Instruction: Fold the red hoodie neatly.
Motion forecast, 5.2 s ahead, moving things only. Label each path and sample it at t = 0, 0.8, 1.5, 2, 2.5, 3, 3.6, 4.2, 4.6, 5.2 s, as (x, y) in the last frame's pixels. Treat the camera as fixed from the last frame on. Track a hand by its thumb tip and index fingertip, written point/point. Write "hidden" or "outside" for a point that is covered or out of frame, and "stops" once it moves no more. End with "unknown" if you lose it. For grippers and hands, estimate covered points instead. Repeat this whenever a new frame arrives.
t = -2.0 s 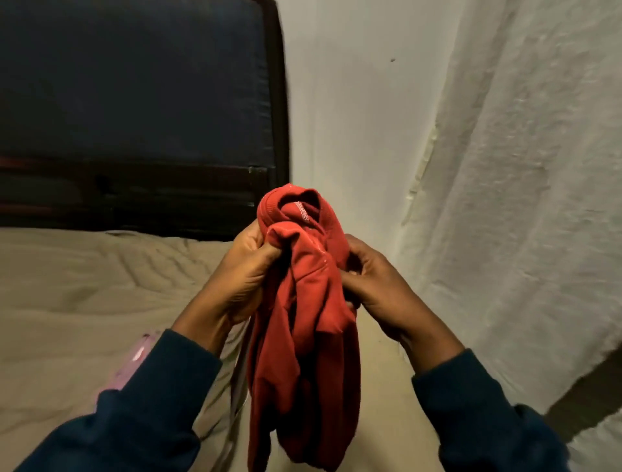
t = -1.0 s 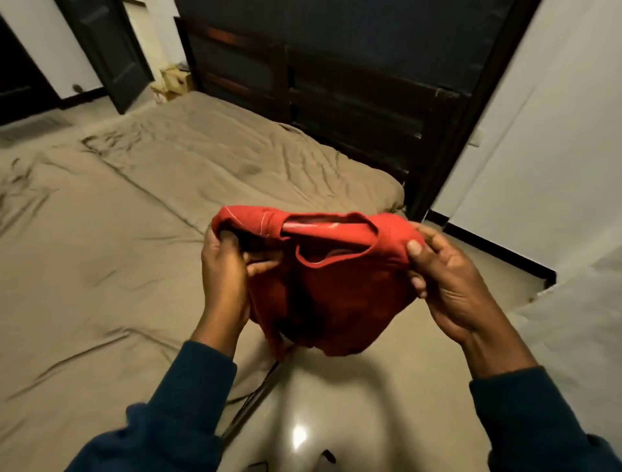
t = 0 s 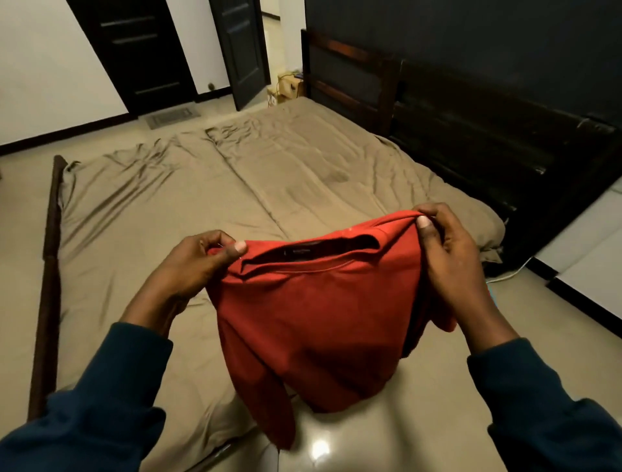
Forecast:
red two-tone sweatshirt: (321, 316) (312, 330) (292, 334) (268, 290) (285, 256) (219, 231) (189, 309) (190, 306) (191, 307) (202, 309)
left hand: (248, 243)/(238, 259) (236, 186)/(236, 219) (208, 214)/(212, 215) (150, 210)/(154, 214) (166, 252)/(180, 241) (206, 351)/(203, 349) (190, 352)/(173, 356) (186, 347)/(168, 352) (205, 332)/(215, 331) (205, 333)/(209, 348)
right hand: (416, 217)/(409, 213) (376, 287)/(364, 285) (387, 250)/(389, 247) (377, 221)/(380, 224) unknown

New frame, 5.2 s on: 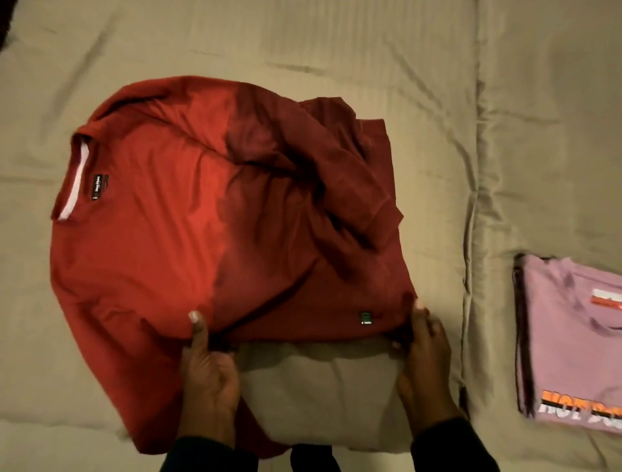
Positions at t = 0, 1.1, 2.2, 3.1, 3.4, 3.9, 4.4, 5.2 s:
red two-tone sweatshirt: (231, 229) (244, 238) (249, 203) (266, 218) (276, 222) (251, 203) (251, 216) (247, 220)
left hand: (200, 312)/(208, 303) (251, 270)/(233, 262) (252, 200)/(246, 166) (316, 123)/(318, 104) (312, 114)/(318, 107) (310, 208)/(304, 179) (349, 306)/(343, 269) (263, 278)/(249, 243)
right hand: (416, 302)/(407, 303) (377, 254)/(377, 266) (295, 114)/(289, 107) (382, 139)/(381, 139) (457, 127)/(461, 125) (392, 225)/(412, 207) (440, 312)/(435, 324) (316, 287)/(343, 260)

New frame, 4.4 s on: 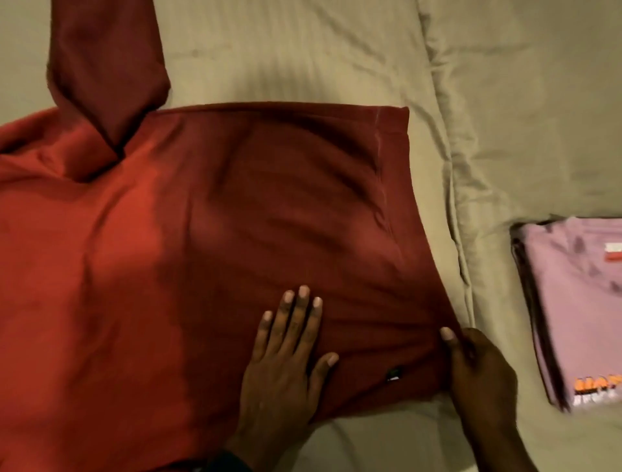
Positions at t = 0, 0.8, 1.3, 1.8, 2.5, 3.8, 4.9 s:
red two-tone sweatshirt: (180, 272) (174, 281) (171, 290) (172, 297) (147, 313) (179, 275) (149, 258)
left hand: (332, 350)/(314, 302) (216, 350)/(187, 309) (123, 395)/(87, 363) outside outside (83, 134)/(62, 89) outside/(24, 109)
right hand: (441, 326)/(437, 333) (287, 339)/(311, 294) (311, 356)/(342, 319) (281, 386)/(313, 351) outside (201, 163)/(208, 158) (156, 127)/(144, 98)

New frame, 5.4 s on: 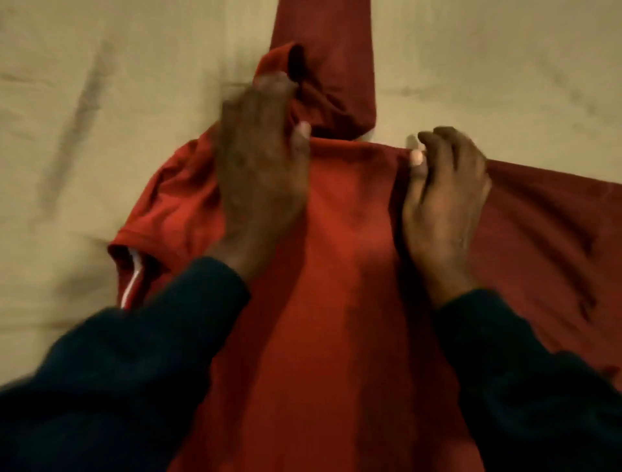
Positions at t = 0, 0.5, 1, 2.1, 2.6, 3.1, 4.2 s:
red two-tone sweatshirt: (360, 311) (348, 301) (361, 305) (366, 347) (358, 343) (421, 368) (398, 302)
left hand: (303, 131)/(286, 89) (472, 240)/(456, 192) (516, 254)/(502, 206) outside unknown
right hand: (421, 154)/(423, 138) outside outside outside outside outside (491, 403)/(491, 350)

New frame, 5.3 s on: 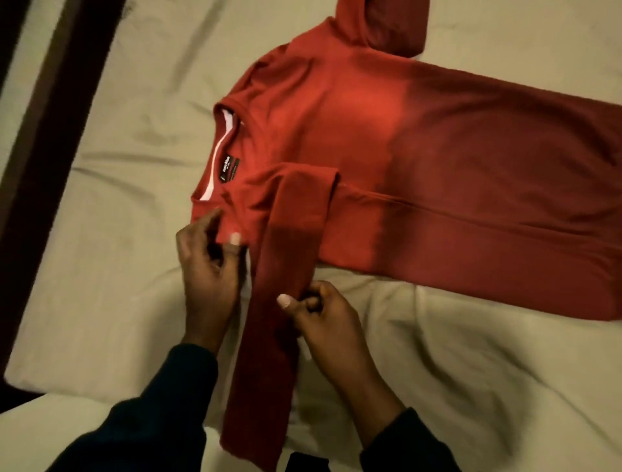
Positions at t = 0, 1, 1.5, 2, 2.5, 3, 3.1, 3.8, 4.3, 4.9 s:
red two-tone sweatshirt: (389, 175) (379, 173) (397, 177) (399, 173) (404, 169) (401, 172) (405, 166) (379, 161) (412, 164) (401, 173)
left hand: (233, 232)/(218, 212) (192, 198)/(196, 206) (319, 222)/(321, 191) (324, 177)/(334, 166) (395, 225)/(394, 189) (374, 220)/(355, 176) (375, 216)/(357, 169) (330, 194)/(292, 166) (330, 198)/(304, 186) (323, 222)/(312, 213)
right hand: (279, 295)/(288, 295) (352, 223)/(341, 211) (323, 259)/(319, 222) (427, 209)/(433, 198) (402, 237)/(417, 198) (471, 244)/(493, 215) (453, 201)/(454, 180) (356, 14)/(370, 15) (449, 90)/(434, 61) (351, 280)/(376, 260)

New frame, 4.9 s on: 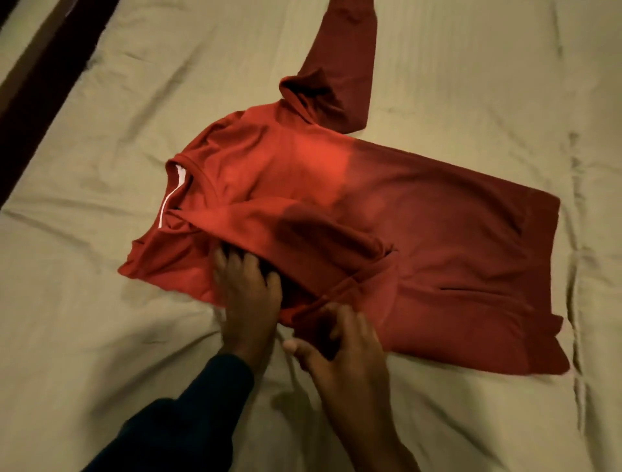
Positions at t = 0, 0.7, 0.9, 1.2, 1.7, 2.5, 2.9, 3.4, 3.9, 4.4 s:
red two-tone sweatshirt: (340, 234) (343, 241) (346, 239) (346, 240) (348, 234) (349, 225) (352, 222) (359, 239) (355, 241) (338, 260)
left hand: (269, 276)/(259, 266) (318, 269)/(318, 262) (333, 276)/(335, 267) (326, 273)/(334, 263) (341, 262)/(349, 252) (354, 269)/(337, 231) (380, 251)/(372, 215) (364, 159)/(357, 147) (351, 138)/(357, 133) (316, 242)/(320, 228)
right hand: (284, 343)/(314, 318) (472, 347)/(446, 326) (371, 361)/(419, 316) (435, 320)/(437, 308) (532, 310)/(527, 313) (442, 309)/(461, 276) (430, 282)/(444, 249) (479, 197)/(489, 176) (514, 190)/(513, 181) (487, 313)/(497, 281)

